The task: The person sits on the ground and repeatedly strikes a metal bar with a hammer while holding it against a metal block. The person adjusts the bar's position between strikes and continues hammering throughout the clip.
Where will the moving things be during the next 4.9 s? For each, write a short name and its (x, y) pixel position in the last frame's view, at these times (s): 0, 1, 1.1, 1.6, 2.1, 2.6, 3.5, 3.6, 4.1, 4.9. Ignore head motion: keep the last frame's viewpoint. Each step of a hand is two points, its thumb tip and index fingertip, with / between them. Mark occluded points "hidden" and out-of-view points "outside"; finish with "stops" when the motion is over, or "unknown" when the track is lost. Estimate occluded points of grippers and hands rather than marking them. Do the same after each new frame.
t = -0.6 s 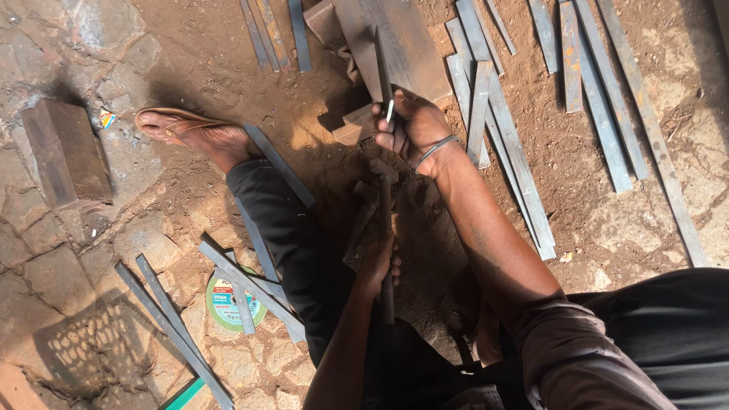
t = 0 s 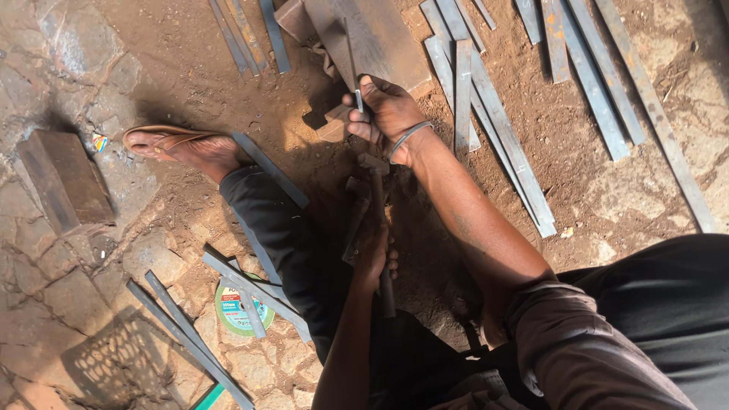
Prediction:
wooden-handled hammer: (378, 203) (343, 108) (341, 92) (364, 170) (377, 202) (384, 203) (397, 183) (401, 188) (411, 172) (402, 190)
short flat gray metal bar: (352, 66) (380, 60) (381, 65) (375, 66) (366, 64) (385, 72) (215, 263) (223, 306) stops
left hand: (383, 224)/(391, 241) (381, 200)/(382, 189) (381, 178)/(377, 166) (376, 211)/(387, 226) (382, 219)/(391, 237) (387, 222)/(396, 238) (410, 210)/(421, 222) (413, 211)/(424, 223) (421, 210)/(423, 222) (413, 224)/(416, 231)
right hand: (365, 79)/(357, 79) (402, 111)/(395, 124) (399, 117)/(395, 123) (399, 113)/(394, 122) (380, 65)/(366, 89) (402, 82)/(385, 91) (235, 330)/(210, 303) (252, 285)/(238, 261) (323, 170)/(325, 158) (301, 188)/(306, 194)

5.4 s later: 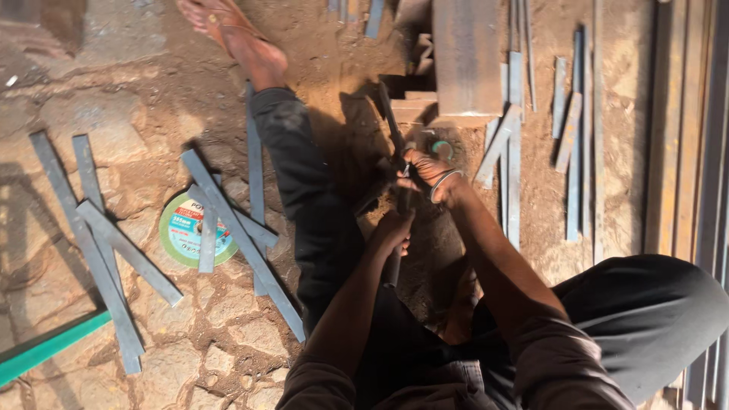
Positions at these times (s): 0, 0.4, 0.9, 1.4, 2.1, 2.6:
wooden-handled hammer: (404, 199) (414, 183) (421, 182) (420, 189) (422, 189) (418, 184)
short flat gray metal bar: (392, 125) (449, 114) (483, 105) (496, 92) (498, 76) (480, 76)
right hand: (401, 152)/(400, 156) (481, 154)/(471, 144) (485, 144)/(463, 142) (503, 119)/(486, 112) (509, 91)/(493, 106) (484, 103)/(477, 101)

